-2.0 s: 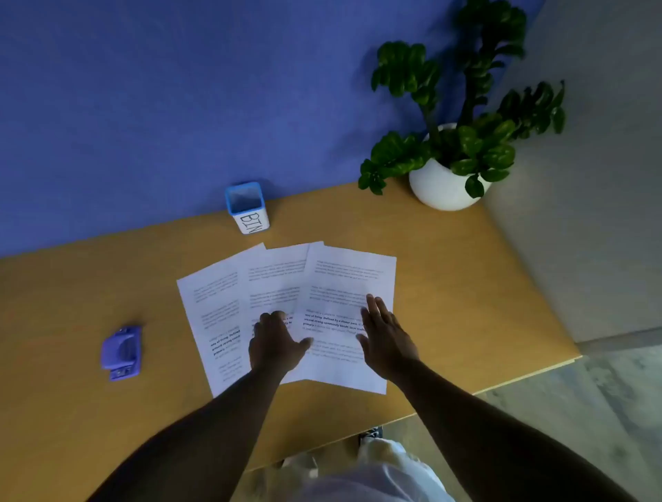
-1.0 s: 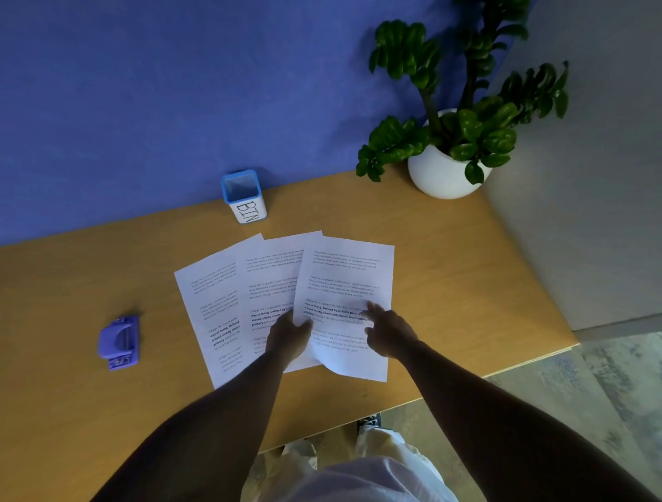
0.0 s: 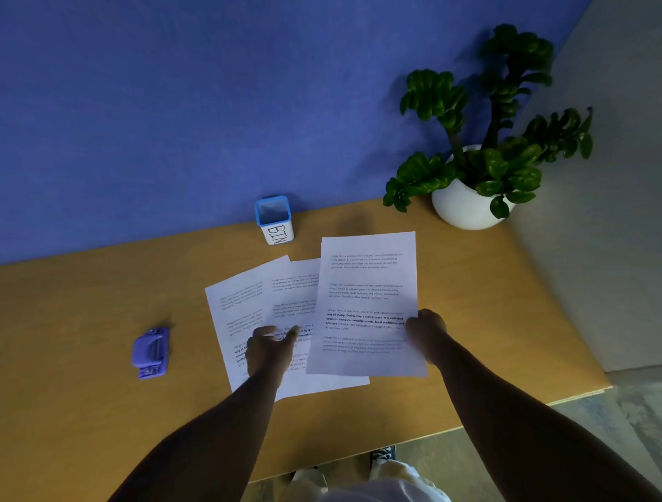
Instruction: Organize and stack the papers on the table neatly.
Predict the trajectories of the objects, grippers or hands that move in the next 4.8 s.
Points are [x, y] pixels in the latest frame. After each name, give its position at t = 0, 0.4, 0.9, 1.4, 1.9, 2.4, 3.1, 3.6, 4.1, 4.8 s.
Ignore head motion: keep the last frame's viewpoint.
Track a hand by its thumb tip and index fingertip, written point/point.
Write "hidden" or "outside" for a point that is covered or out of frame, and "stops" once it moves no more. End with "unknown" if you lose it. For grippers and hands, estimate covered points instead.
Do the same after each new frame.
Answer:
printed paper sheet: [367, 304] [370, 313] [352, 305] [338, 300] [350, 301] [353, 302] [337, 302] [311, 295] [313, 297] [300, 257]
printed paper sheet: [313, 325] [313, 325] [309, 319] [331, 308] [342, 310] [344, 313] [330, 311] [303, 305] hidden hidden
printed paper sheet: [264, 331] [264, 331] [264, 331] [264, 331] [264, 331] [261, 332] [266, 336] [286, 315] hidden hidden
left hand: [298, 325]/[276, 330] [302, 337]/[256, 335] [277, 326]/[277, 328] [295, 309]/[302, 316] [255, 323]/[260, 329] [260, 339]/[208, 363] [244, 340]/[234, 346] [249, 327]/[250, 324] [262, 313]/[280, 312] [282, 281]/[276, 264]
right hand: [414, 327]/[405, 325] [418, 333]/[409, 331] [392, 323]/[389, 316] [377, 306]/[379, 304] [390, 312]/[386, 304] [391, 315]/[387, 308] [378, 309]/[376, 301] [350, 298]/[348, 289] [356, 304]/[350, 292] [344, 275]/[345, 256]

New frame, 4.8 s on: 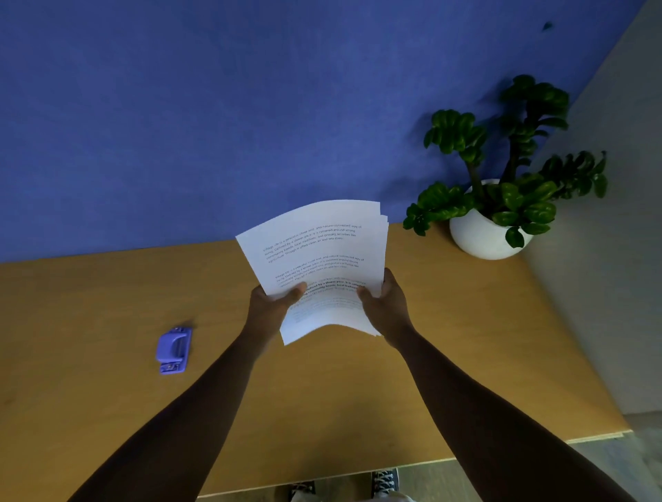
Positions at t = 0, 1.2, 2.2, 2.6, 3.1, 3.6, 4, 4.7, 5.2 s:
printed paper sheet: [323, 269] [338, 283] [331, 257] [325, 288] [332, 294] [329, 310] [329, 312] [328, 274] [318, 268]
left hand: [304, 290]/[300, 274] [295, 299]/[292, 292] [293, 301]/[288, 285] [275, 303]/[271, 295] [288, 315]/[284, 308] [285, 324]/[279, 317] [281, 321]/[276, 314] [275, 278]/[267, 274] [299, 284]/[293, 272]
right hand: [362, 289]/[365, 272] [378, 286]/[379, 275] [360, 286]/[362, 270] [385, 295]/[390, 284] [384, 318]/[389, 303] [388, 321]/[392, 306] [390, 306]/[390, 297] [386, 297]/[385, 285] [366, 312]/[371, 294]

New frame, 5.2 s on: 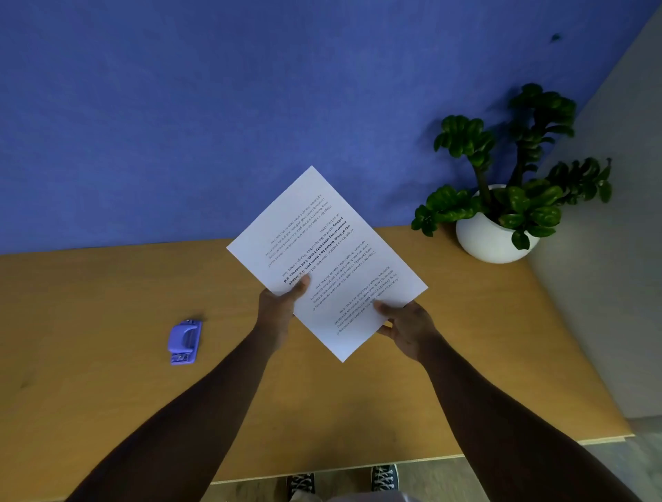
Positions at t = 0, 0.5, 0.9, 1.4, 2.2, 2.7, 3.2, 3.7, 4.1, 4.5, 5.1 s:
printed paper sheet: [328, 264] [336, 267] [341, 298] [338, 301] [350, 274] [360, 253] [342, 265] [336, 282] [340, 302] [335, 314] [333, 314]
left hand: [310, 279]/[303, 267] [313, 277]/[311, 266] [319, 299]/[315, 289] [312, 317]/[308, 307] [285, 298]/[276, 287] [296, 291]/[294, 285] [298, 298]/[294, 294] [282, 299]/[280, 288] [287, 315]/[285, 309] [285, 323]/[283, 316] [284, 321]/[280, 316]
right hand: [374, 308]/[378, 291] [379, 304]/[381, 291] [372, 313]/[375, 301] [371, 310]/[371, 300] [383, 287]/[384, 276] [382, 283]/[387, 267] [384, 290]/[391, 275] [394, 303]/[398, 292] [392, 315]/[398, 305] stops

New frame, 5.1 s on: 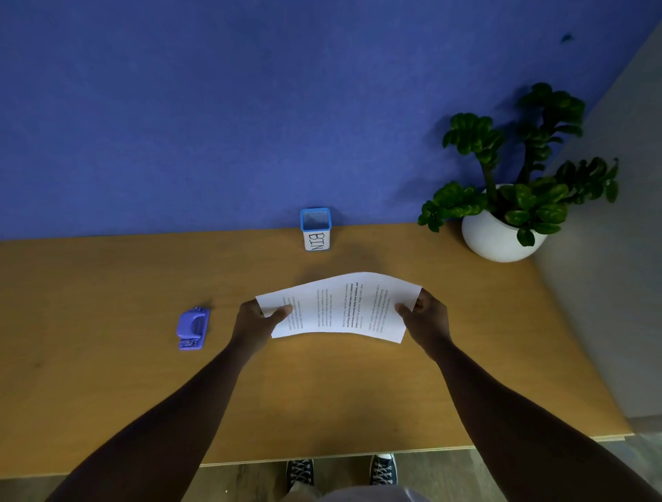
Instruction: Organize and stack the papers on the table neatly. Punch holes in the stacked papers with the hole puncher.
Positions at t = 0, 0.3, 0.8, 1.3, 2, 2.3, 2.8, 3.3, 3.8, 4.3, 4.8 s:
printed paper sheet: [339, 304] [336, 303] [335, 272] [332, 253] [331, 276] [339, 287] [347, 303] [352, 313] [347, 317] [345, 316] [330, 310]
purple hole puncher: [192, 328] [192, 328] [192, 328] [192, 328] [192, 328] [192, 328] [192, 328] [192, 328] [192, 328] [204, 324] [217, 319]
left hand: [291, 310]/[288, 305] [285, 306]/[282, 301] [282, 289]/[268, 291] [302, 273]/[306, 268] [294, 272]/[299, 265] [300, 277]/[307, 271] [307, 290]/[310, 291] [229, 305]/[232, 308] [186, 317]/[169, 317] unknown
right hand: [398, 305]/[402, 293] [398, 296]/[398, 290] [402, 279]/[404, 269] [390, 293]/[393, 276] [393, 305]/[393, 297] [386, 297]/[385, 292] [384, 300]/[381, 292] [387, 309]/[383, 303] [383, 314]/[378, 309] [380, 314]/[374, 310] [366, 311]/[359, 306]

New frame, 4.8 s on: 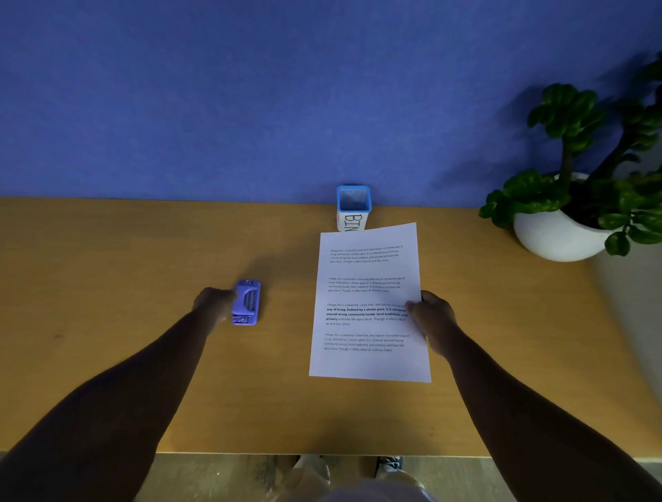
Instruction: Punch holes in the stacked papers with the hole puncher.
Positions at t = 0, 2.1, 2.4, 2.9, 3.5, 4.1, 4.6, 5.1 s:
printed paper sheet: [369, 303] [362, 322] [362, 323] [360, 326] stops
purple hole puncher: [243, 302] hidden hidden [309, 324] stops
right hand: [409, 308]/[402, 302] [400, 325]/[395, 319] [400, 326]/[396, 322] [398, 328]/[392, 322] [396, 327]/[396, 316] [407, 329]/[394, 311] [410, 332]/[396, 325] [403, 334]/[403, 323]

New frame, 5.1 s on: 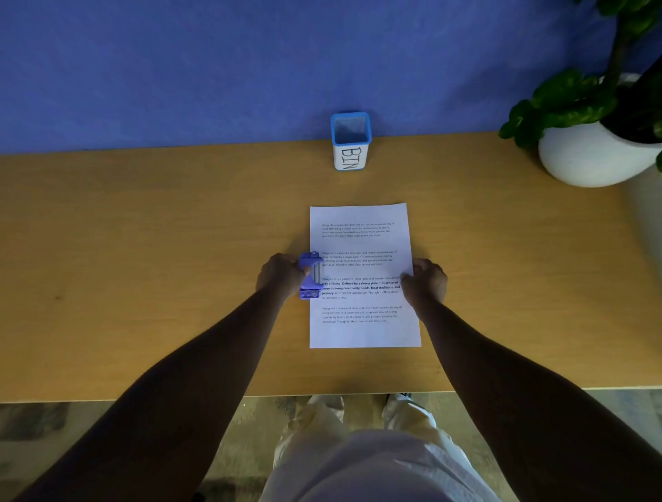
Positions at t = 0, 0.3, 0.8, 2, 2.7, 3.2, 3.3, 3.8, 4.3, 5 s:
printed paper sheet: [362, 274] [362, 273] [362, 274] [362, 273] [368, 271] [386, 259] [391, 254] [404, 227] [404, 228] [403, 207]
left hand: [309, 267]/[301, 266] [308, 267]/[303, 266] [306, 268]/[292, 262] [314, 269]/[295, 266] [313, 265]/[300, 270] [314, 251]/[305, 261] [316, 245]/[300, 247] [348, 241]/[343, 256] [347, 219]/[346, 232] [361, 215]/[359, 221]
right hand: [409, 276]/[410, 264] [409, 276]/[410, 264] [408, 276]/[409, 264] [409, 271]/[407, 262] [417, 270]/[409, 262] [439, 262]/[430, 253] [444, 257]/[437, 248] [455, 235]/[453, 227] [458, 233]/[456, 224] [454, 223]/[455, 214]

